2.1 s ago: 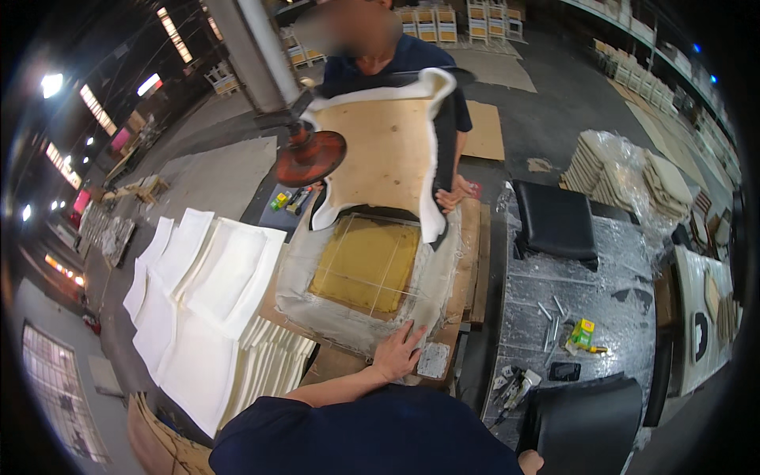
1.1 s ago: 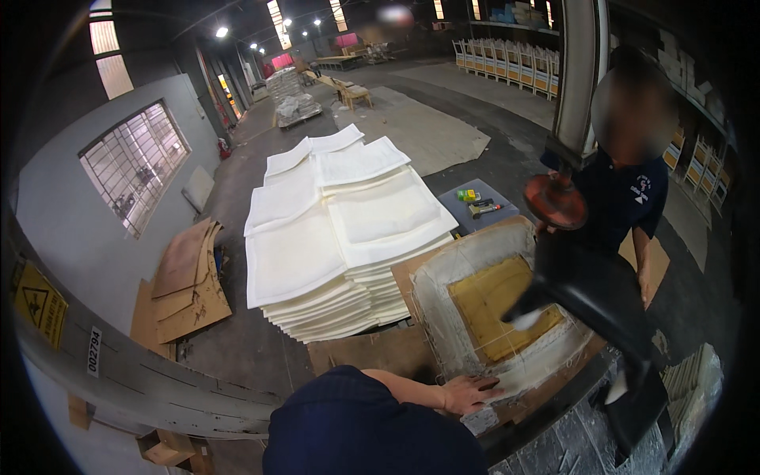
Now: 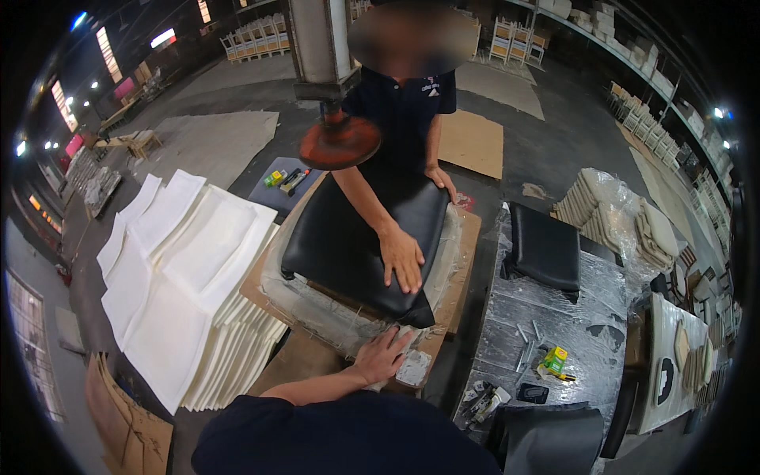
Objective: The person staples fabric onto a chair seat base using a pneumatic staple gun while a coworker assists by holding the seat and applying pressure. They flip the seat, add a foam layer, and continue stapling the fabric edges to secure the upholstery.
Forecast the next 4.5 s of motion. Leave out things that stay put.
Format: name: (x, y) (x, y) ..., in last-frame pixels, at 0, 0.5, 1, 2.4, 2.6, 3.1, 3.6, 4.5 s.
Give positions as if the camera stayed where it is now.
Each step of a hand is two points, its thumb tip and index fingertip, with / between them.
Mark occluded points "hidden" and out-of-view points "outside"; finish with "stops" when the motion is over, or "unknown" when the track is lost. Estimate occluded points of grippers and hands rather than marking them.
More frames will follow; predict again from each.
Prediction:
left hand: (405, 356)/(412, 331) (395, 354)/(402, 328) (399, 357)/(409, 333) (406, 357)/(422, 336) stops
right hand: (492, 465)/(490, 470) (494, 457)/(493, 461) (484, 468)/(486, 470) (490, 449)/(489, 451) (497, 448)/(495, 448) (506, 462)/(504, 457) (494, 472)/(494, 466) outside/(492, 471)

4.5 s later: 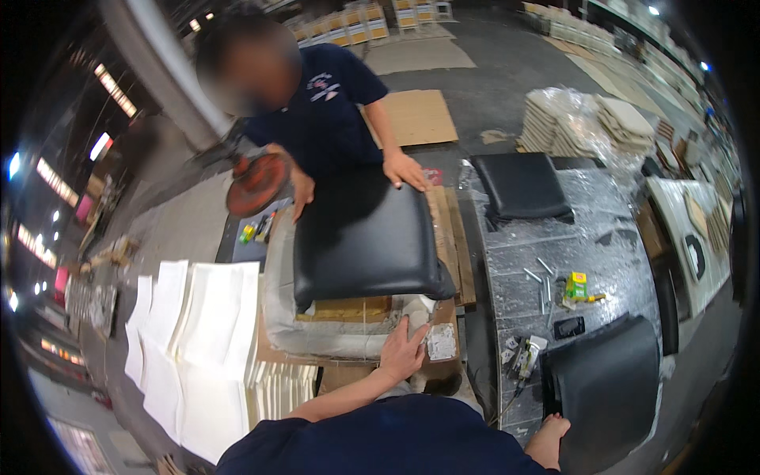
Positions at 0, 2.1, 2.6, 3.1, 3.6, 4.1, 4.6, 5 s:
square padded seat mold with yellow center: (354, 285) (328, 274) (321, 271) (306, 271) (289, 272) (269, 258) stops
black leather sheet: (606, 392) hidden hidden (513, 384) (318, 307) (306, 308) (302, 303) (279, 292)
left hand: (423, 345)/(429, 321) (342, 344)/(341, 338) (323, 343)/(321, 340) (314, 338)/(313, 335) (305, 334)/(304, 320) (331, 358)/(308, 319) (328, 340)/(326, 316) (261, 311)/(275, 311)

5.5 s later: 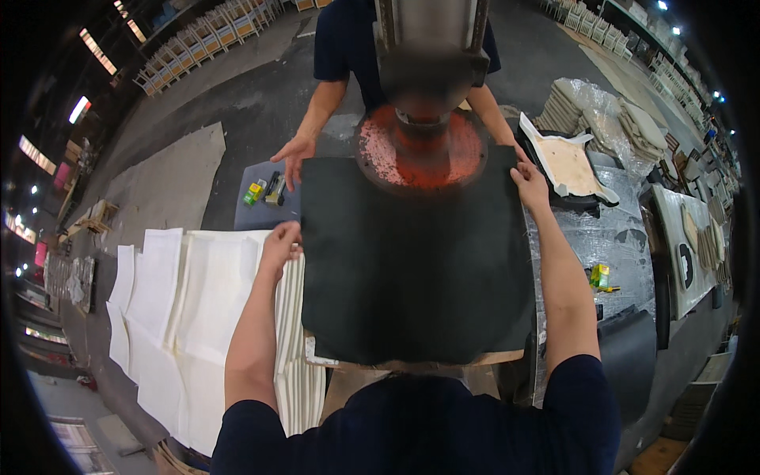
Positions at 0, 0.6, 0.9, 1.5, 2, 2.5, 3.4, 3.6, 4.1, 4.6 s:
black leather sheet: (416, 259) (409, 258) (412, 259) (411, 265) (408, 260) (415, 259) (402, 265) (388, 268) (387, 258) (382, 251)
left hand: (297, 225)/(298, 230) (301, 294)/(299, 307) (305, 298)/(303, 312) (297, 294)/(300, 310) (294, 294)/(304, 306) (292, 293)/(293, 297) (385, 344)/(382, 320) (325, 344)/(315, 327) (240, 331)/(221, 328) (273, 335)/(255, 318)
right hand: (509, 168)/(515, 160) (518, 283)/(520, 283) (521, 280)/(521, 287) (522, 283)/(523, 289) (525, 283)/(523, 288) (534, 284)/(536, 284) (402, 349)/(405, 335) (414, 348)/(416, 338) (418, 350)/(420, 342) (418, 355)/(417, 348)

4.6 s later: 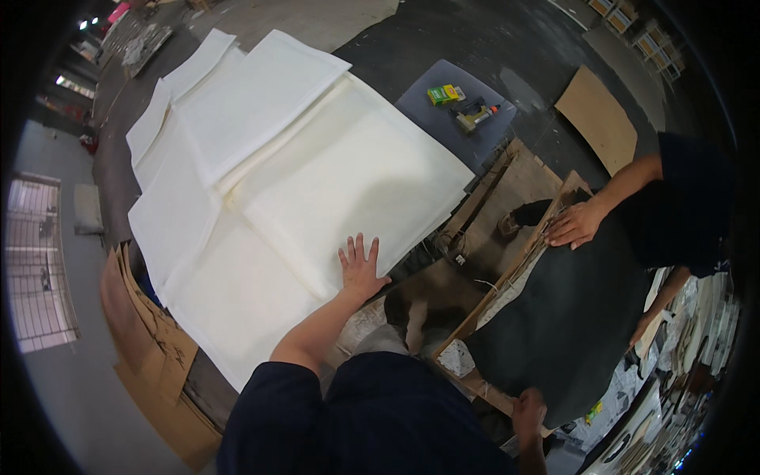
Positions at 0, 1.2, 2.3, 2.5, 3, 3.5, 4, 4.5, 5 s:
black leather sheet: (570, 315) (567, 313) (574, 327) (578, 327) (585, 345) stops
plywood seat base with white foam: (350, 184) (352, 178) (287, 128) (312, 179) (326, 149) (254, 79) (334, 250) (337, 226) (375, 224)
left hand: (385, 273)/(378, 241) (360, 249)/(376, 215) (213, 130)/(213, 115) (268, 177)/(262, 156) (215, 109)/(216, 82) (123, 277)/(149, 232) (348, 302)/(346, 284) (251, 244)/(271, 220) unknown
right hand: (514, 401)/(521, 399) (509, 405)/(517, 403) (507, 396)/(514, 395) (506, 395)/(514, 394) (377, 366)/(373, 351) (286, 326)/(264, 293) (403, 288)/(392, 278) (437, 236)/(414, 232) (472, 287)/(457, 267)

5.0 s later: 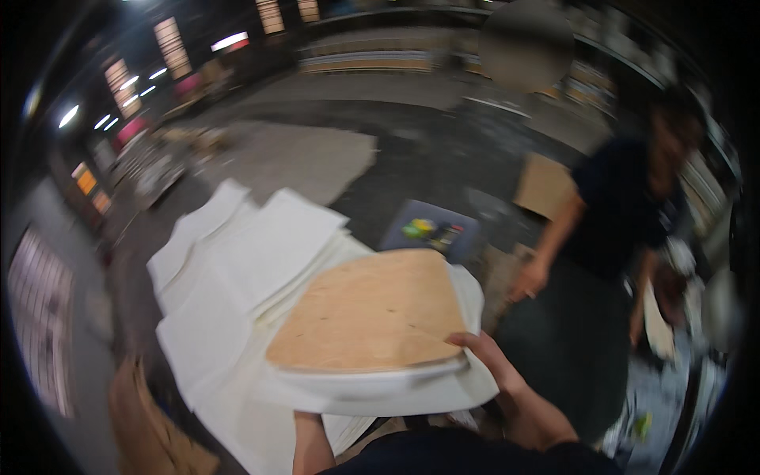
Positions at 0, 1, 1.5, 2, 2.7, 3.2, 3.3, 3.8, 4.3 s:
plywood seat base with white foam: (374, 315) (588, 320) (592, 328) (570, 348) (568, 352) (572, 358) (567, 354) (569, 356) (560, 351)
right hand: (447, 336)/(436, 332) (626, 386)/(619, 371) (636, 387)/(619, 381) (613, 399)/(609, 396) (610, 401)/(608, 396) (604, 405)/(604, 405) (600, 405)/(605, 409) (615, 404)/(609, 407) (606, 415)/(604, 411)

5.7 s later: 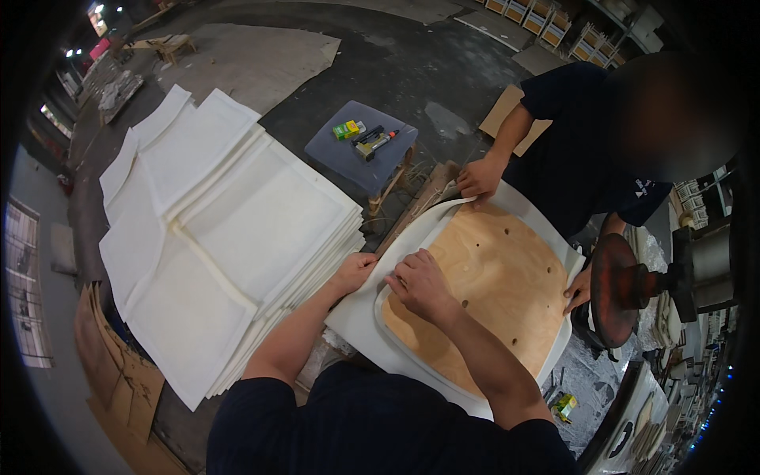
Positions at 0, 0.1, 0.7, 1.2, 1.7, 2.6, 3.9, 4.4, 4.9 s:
plywood seat base with white foam: (481, 297) (483, 297) (480, 301) (464, 298) (482, 307) (476, 305) (485, 300) (479, 301) (480, 305)
left hand: (383, 262)/(383, 271) (382, 261)/(380, 271) (382, 259)/(372, 270) (375, 263)/(371, 266) (377, 259)/(371, 263) (377, 264)/(367, 273) (377, 264)/(368, 270) (374, 260)/(366, 269) (382, 268)/(368, 276)
right hand: (390, 280)/(401, 278) (391, 279)/(401, 278) (393, 281)/(401, 281) (556, 339)/(558, 331) (529, 364)/(528, 366) (524, 381)/(518, 383) (530, 381)/(521, 388) stops

